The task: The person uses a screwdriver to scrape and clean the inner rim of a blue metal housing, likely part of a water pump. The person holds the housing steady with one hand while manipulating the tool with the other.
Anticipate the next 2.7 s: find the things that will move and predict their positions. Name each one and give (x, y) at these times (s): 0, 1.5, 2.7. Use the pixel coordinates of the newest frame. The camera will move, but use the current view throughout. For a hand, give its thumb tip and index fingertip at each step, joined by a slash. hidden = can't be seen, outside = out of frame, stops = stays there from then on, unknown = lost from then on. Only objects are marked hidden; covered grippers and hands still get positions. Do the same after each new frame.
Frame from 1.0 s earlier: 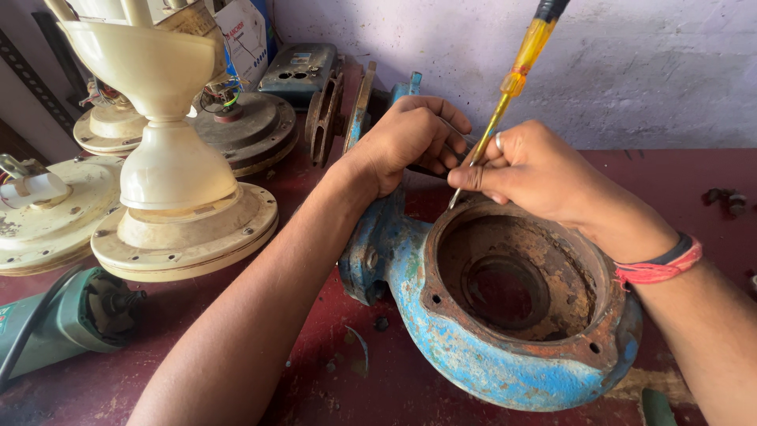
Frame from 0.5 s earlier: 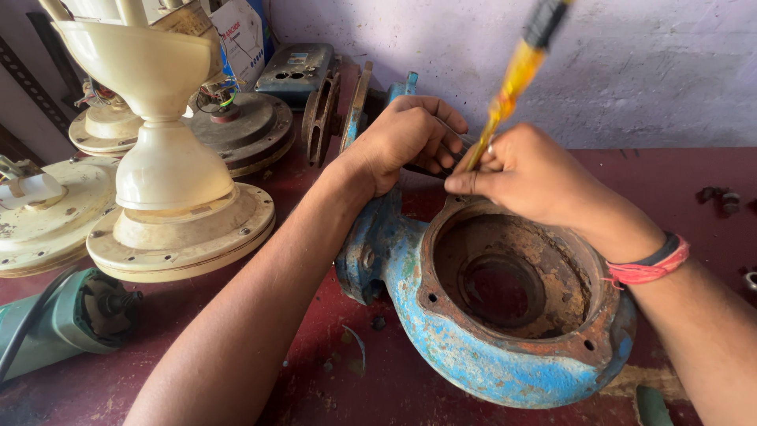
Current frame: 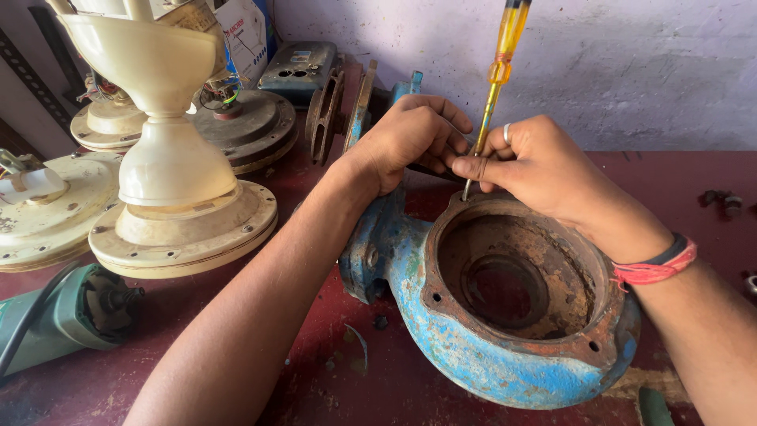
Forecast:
yellow-handled screwdriver: (499, 73) (517, 79) (520, 78)
left hand: (450, 135)/(466, 130) (450, 135)/(467, 131) (448, 103)/(465, 104)

